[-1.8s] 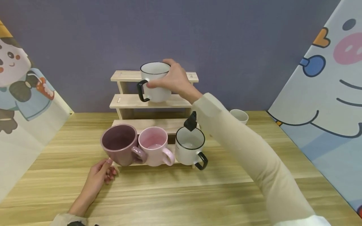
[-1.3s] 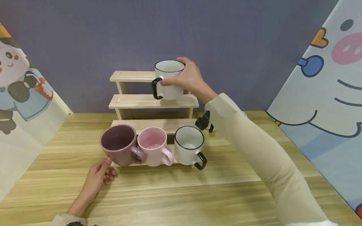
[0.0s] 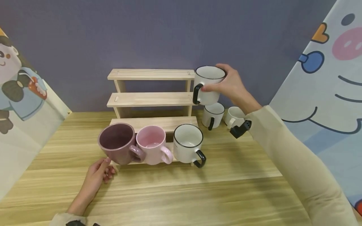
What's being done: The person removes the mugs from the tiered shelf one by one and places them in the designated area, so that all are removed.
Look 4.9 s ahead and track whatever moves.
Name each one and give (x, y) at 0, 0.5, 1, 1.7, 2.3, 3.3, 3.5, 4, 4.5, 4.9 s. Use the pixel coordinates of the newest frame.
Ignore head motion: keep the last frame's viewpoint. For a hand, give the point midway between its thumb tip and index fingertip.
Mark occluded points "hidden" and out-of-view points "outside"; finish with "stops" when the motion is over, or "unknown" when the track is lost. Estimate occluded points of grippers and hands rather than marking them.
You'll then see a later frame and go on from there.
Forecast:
white mug with black rim and handle: (209, 85) (216, 93) (219, 102) (221, 117) (220, 126) (218, 134) stops
right hand: (211, 75) (219, 84) (223, 94) (225, 110) (224, 121) (222, 130) stops

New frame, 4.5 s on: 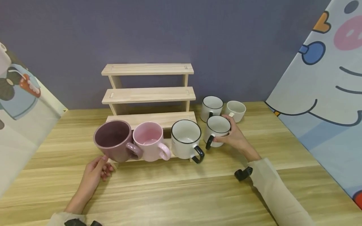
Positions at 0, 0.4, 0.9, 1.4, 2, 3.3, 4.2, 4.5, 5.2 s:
right hand: (221, 127) (221, 127) (220, 126) (217, 125) (203, 128) (192, 135) (188, 137) (187, 137) (193, 138)

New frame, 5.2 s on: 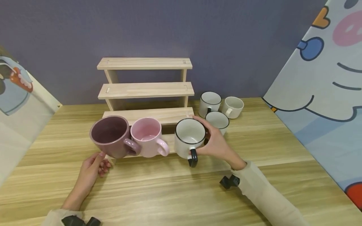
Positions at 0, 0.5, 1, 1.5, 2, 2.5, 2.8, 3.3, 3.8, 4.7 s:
white mug with black rim and handle: (189, 139) (201, 139) (215, 143) (228, 143) (238, 139) (245, 131) (245, 126) (243, 124) stops
right hand: (192, 135) (205, 134) (220, 140) (234, 139) (245, 135) (251, 126) (251, 122) stops

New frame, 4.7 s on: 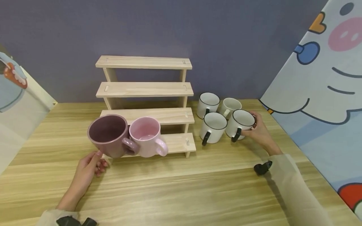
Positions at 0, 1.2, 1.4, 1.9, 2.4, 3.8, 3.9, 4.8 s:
right hand: (248, 122) (251, 123) (251, 123) (249, 120) (236, 116) (196, 116) (193, 116) (168, 123)

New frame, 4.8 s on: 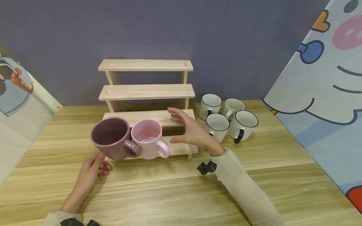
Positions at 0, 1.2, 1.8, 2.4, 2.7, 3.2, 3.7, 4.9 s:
light pink mug: (148, 139) (147, 140) (150, 139) (150, 140) (151, 140) (153, 141) (162, 141) (196, 146)
right hand: (170, 125) (151, 135) (154, 135) (153, 134) (152, 135) (155, 136) (164, 137) (199, 142)

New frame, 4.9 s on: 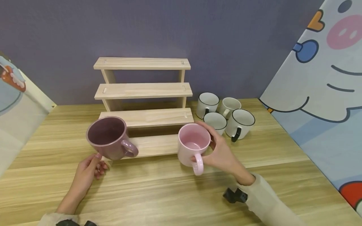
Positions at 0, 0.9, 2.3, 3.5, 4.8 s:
light pink mug: (193, 145) (218, 147) (225, 149) (250, 152) (260, 149)
right hand: (196, 141) (223, 143) (231, 145) (258, 150) (268, 148)

